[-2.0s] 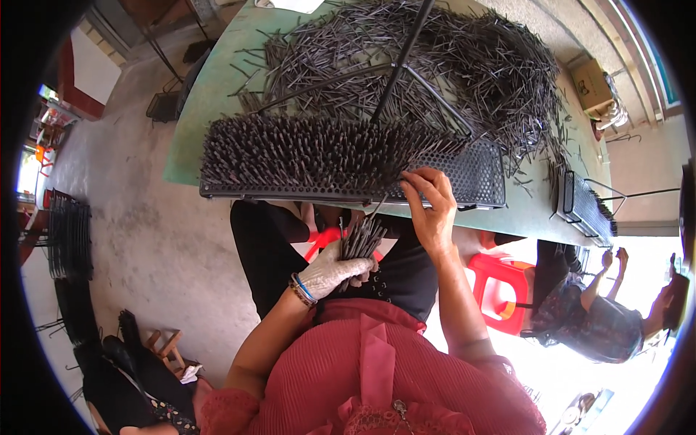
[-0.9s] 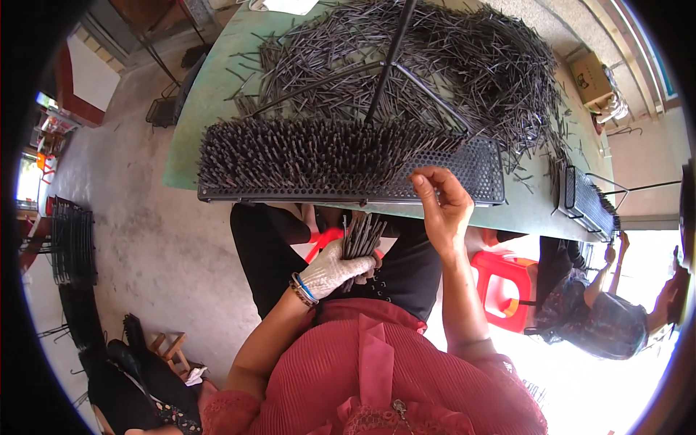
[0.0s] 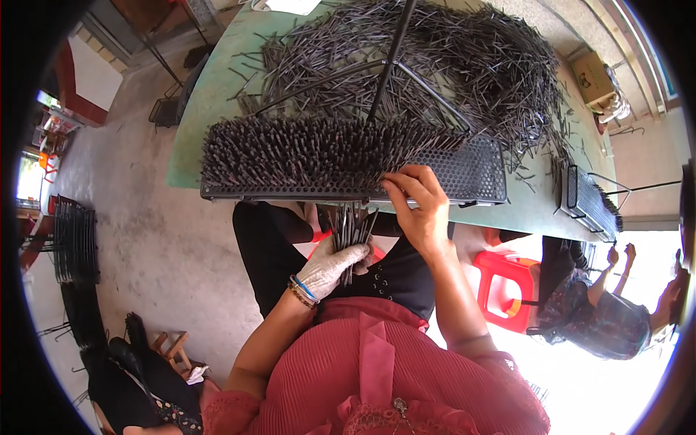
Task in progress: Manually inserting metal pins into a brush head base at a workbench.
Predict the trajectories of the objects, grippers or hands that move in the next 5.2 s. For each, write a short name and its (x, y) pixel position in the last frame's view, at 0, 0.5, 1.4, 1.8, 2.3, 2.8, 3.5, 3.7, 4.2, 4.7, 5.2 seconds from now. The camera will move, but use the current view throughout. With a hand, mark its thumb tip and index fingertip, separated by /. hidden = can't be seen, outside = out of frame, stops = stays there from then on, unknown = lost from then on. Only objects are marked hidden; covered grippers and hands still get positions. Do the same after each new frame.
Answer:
bundle of dark metal pins: (350, 234) (357, 235) (356, 237) (360, 239) (361, 240) (363, 239) (384, 240) (397, 236) (409, 225) (404, 215) (401, 215)
single dark metal pin: hidden hidden hidden hidden hidden hidden hidden hidden (438, 181) (437, 131) hidden
left hand: (364, 250)/(368, 243) (373, 251)/(378, 243) (369, 256)/(372, 245) (372, 256)/(375, 245) (374, 257)/(377, 246) (375, 253)/(379, 245) (391, 265)/(391, 242) (403, 258)/(401, 240) (416, 246)/(413, 237) (415, 228)/(420, 223) (411, 227)/(416, 225)
right hand: (386, 185)/(390, 173) (395, 200)/(392, 199) (402, 176)/(402, 168) (391, 181)/(392, 174) (391, 185)/(392, 172) (387, 181)/(389, 164) (386, 222)/(386, 219) (401, 214)/(399, 213) (455, 168)/(450, 164) (443, 132)/(444, 126) (433, 143)/(438, 136)

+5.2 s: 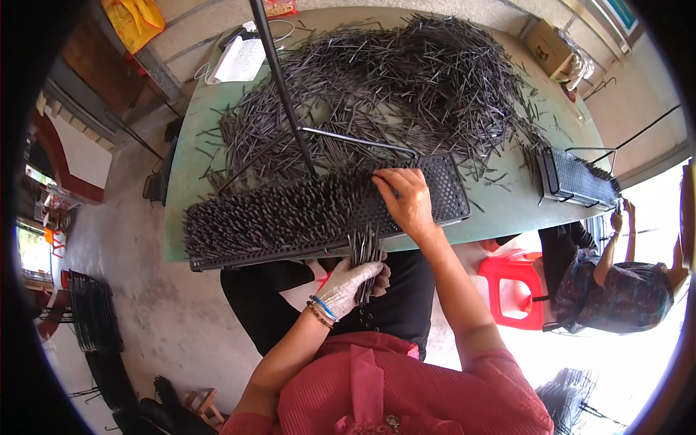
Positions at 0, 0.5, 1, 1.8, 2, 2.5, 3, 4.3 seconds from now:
bundle of dark metal pins: (365, 256) (366, 257) (363, 253) (369, 250) (368, 250) (357, 242) (337, 246) (349, 246)
black perforated rack with hanging rod: (329, 213) (329, 213) (329, 213) (329, 213) (329, 213) (329, 213) (315, 214) (309, 217)
left hand: (376, 265)/(384, 261) (378, 267)/(384, 262) (377, 262)/(382, 256) (381, 258)/(388, 252) (379, 258)/(385, 253) (370, 254)/(372, 258) (348, 257)/(351, 263) (357, 250)/(363, 250)
right hand: (377, 181)/(380, 174) (377, 180)/(378, 170) (375, 221)/(381, 214) (399, 168)/(403, 159) (397, 174)/(400, 166) (469, 176)/(476, 171) (443, 200)/(448, 195) (361, 183)/(358, 170)

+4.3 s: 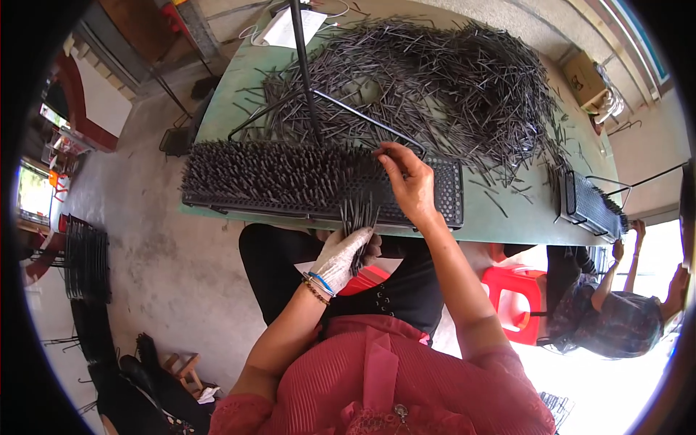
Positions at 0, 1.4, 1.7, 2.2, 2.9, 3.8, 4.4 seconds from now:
single dark metal pin: hidden hidden (367, 207) (391, 196) hidden hidden hidden
right hand: (384, 159)/(384, 145) (372, 170)/(364, 154) (372, 207)/(379, 203) (396, 183)/(399, 181) (383, 170)/(383, 162) (373, 209)/(379, 212) (375, 163)/(381, 155)

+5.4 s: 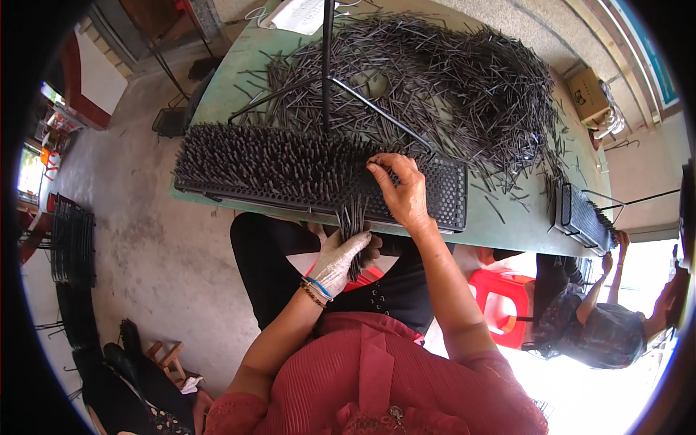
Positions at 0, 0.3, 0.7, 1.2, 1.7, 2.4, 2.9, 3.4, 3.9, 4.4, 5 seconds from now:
right hand: (372, 168)/(376, 159) (371, 169)/(373, 153) (369, 169)/(370, 150) (377, 169)/(382, 149) (372, 174)/(376, 161) (379, 168)/(384, 164) (369, 167)/(376, 159) (370, 169)/(378, 162) (364, 172)/(369, 162) (360, 179)/(359, 169) (378, 187)/(379, 179)

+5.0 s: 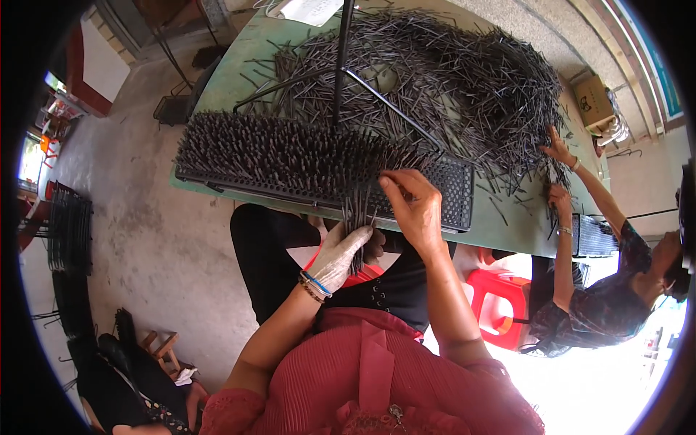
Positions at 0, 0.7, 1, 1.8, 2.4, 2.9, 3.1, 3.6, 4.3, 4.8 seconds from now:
single dark metal pin: hidden (397, 180) (407, 161) hidden hidden hidden hidden hidden hidden hidden
right hand: (385, 183)/(386, 175) (414, 164)/(411, 162) (416, 158)/(418, 151) (412, 160)/(411, 152) (409, 165)/(406, 158) (408, 167)/(406, 159) (406, 166)/(405, 157) (406, 171)/(410, 161) (406, 160)/(412, 156) (389, 177)/(393, 168)

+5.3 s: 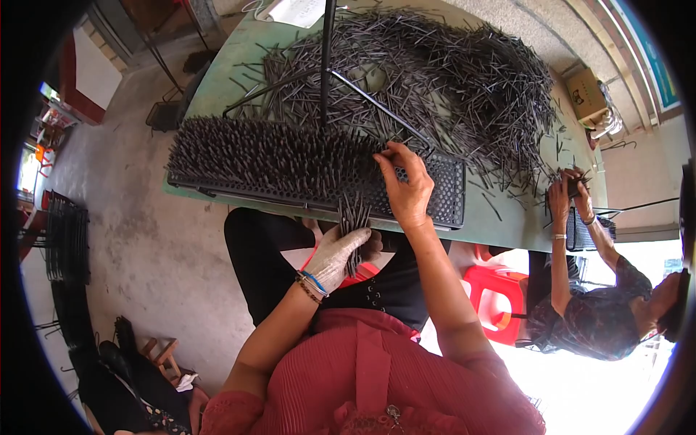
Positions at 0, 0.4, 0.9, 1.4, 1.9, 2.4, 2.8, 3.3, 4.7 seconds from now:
single dark metal pin: hidden hidden hidden (358, 205) (373, 192) (368, 163) hidden hidden hidden
right hand: (382, 159)/(391, 144) (375, 168)/(379, 157) (375, 173)/(376, 160) (360, 208)/(366, 201) (390, 170)/(390, 166) (374, 158)/(377, 149) (374, 165)/(378, 159) (377, 170)/(379, 164) (379, 163)/(378, 155)

